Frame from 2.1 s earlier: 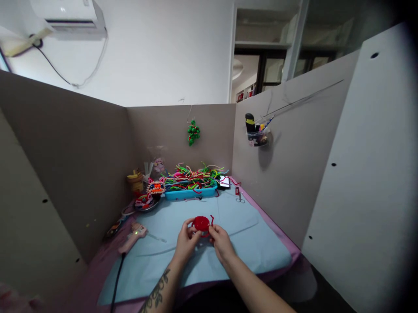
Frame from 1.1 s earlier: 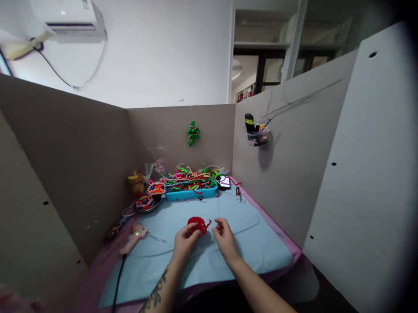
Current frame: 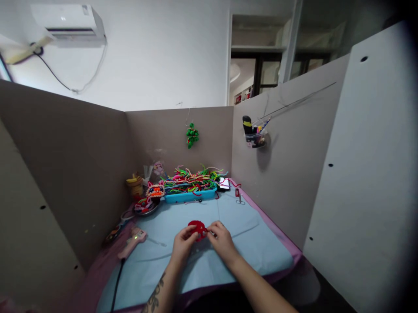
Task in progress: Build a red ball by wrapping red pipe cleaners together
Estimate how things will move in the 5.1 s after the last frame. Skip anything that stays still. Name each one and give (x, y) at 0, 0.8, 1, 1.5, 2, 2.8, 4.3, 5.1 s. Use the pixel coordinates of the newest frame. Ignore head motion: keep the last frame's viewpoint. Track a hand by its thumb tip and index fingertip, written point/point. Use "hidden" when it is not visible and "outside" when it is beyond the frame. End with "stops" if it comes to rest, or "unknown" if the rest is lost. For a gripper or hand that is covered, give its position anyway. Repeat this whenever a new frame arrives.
right hand: (209, 232)/(204, 232) (206, 231)/(209, 233) (206, 233)/(209, 233) (205, 238)/(204, 233) (203, 241)/(200, 244) (206, 233)/(204, 231) (202, 233)/(200, 227) (203, 232)/(205, 228)

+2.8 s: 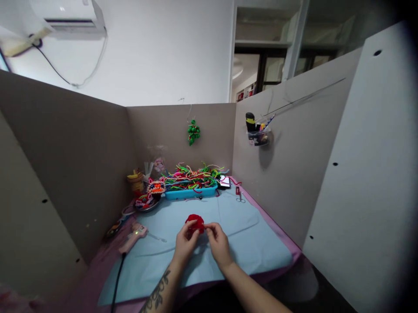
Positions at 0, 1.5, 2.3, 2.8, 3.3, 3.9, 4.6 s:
left hand: (198, 230)/(197, 221) (198, 228)/(196, 223) (198, 228)/(195, 222) (200, 230)/(191, 215) (200, 230)/(194, 219) (197, 226)/(192, 221) (194, 224)/(190, 219)

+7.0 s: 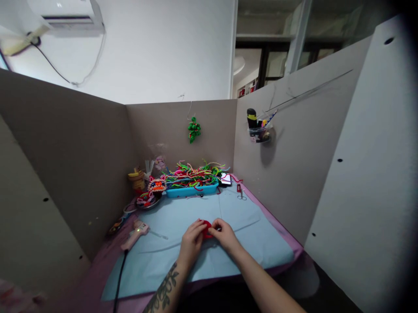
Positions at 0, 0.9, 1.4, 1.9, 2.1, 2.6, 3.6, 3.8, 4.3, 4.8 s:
red pipe cleaner ball: (206, 230) (204, 222) (201, 222) (200, 222) (201, 222) (204, 222) (197, 220) stops
left hand: (202, 232)/(208, 226) (204, 231)/(205, 223) (203, 231)/(202, 225) (203, 230)/(202, 227) (204, 230)/(203, 228) (206, 231)/(204, 221) (199, 227)/(197, 220) (200, 227)/(198, 221) (201, 229)/(199, 222) (202, 230)/(201, 223)
right hand: (209, 229)/(213, 231) (209, 228)/(211, 232) (211, 228)/(211, 228) (209, 230)/(208, 232) (209, 229)/(209, 232) (209, 228)/(212, 234) (207, 229)/(204, 226) stops

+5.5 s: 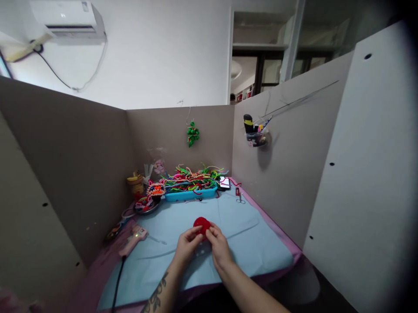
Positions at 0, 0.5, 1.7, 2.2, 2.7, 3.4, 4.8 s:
red pipe cleaner ball: (202, 227) (200, 226) (201, 230) (201, 234) (204, 233) (201, 238) (203, 230)
left hand: (204, 235)/(203, 227) (200, 231)/(200, 224) (205, 238)/(206, 231) (199, 239)/(193, 218) (197, 229)/(190, 216) (194, 234)/(195, 220) (196, 233)/(195, 221)
right hand: (207, 230)/(203, 232) (206, 228)/(204, 228) (210, 237)/(205, 226) (210, 231)/(209, 224) (211, 234)/(210, 224) (207, 239)/(199, 238) (207, 232)/(203, 227)

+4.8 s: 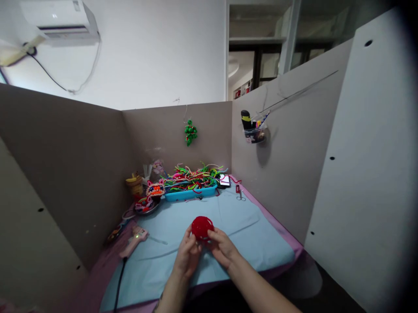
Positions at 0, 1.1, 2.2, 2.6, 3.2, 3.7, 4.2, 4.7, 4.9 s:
red pipe cleaner ball: (202, 229) (206, 239) (209, 242) (204, 236) (202, 237) (205, 233) (202, 233) stops
left hand: (195, 233)/(194, 220) (196, 229)/(201, 227) (203, 233)/(205, 230) (196, 233)/(200, 227) (193, 225)/(195, 223) (200, 234)/(194, 223) (204, 236)/(196, 222) (204, 238)/(195, 223) (204, 236)/(193, 219)
right hand: (207, 231)/(202, 227) (210, 232)/(209, 225) (211, 230)/(210, 226) (210, 230)/(210, 222) (207, 226)/(207, 224) (207, 233)/(210, 218) (206, 235)/(207, 222) stops

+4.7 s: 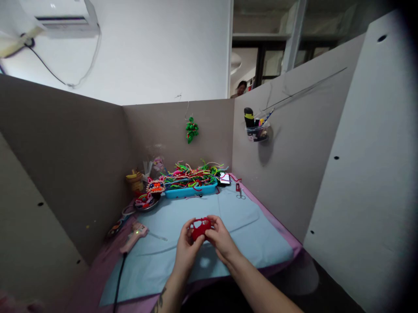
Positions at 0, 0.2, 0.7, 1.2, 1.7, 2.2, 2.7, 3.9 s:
left hand: (205, 235)/(196, 220) (205, 233)/(193, 216) (206, 235)/(192, 215) (200, 231)/(186, 216) (200, 232)/(185, 216) (199, 230)/(183, 216) (198, 230)/(183, 216) (200, 232)/(185, 214)
right hand: (207, 234)/(209, 219) (206, 233)/(209, 219) (207, 233)/(211, 218) (210, 233)/(204, 229) (208, 233)/(201, 231) stops

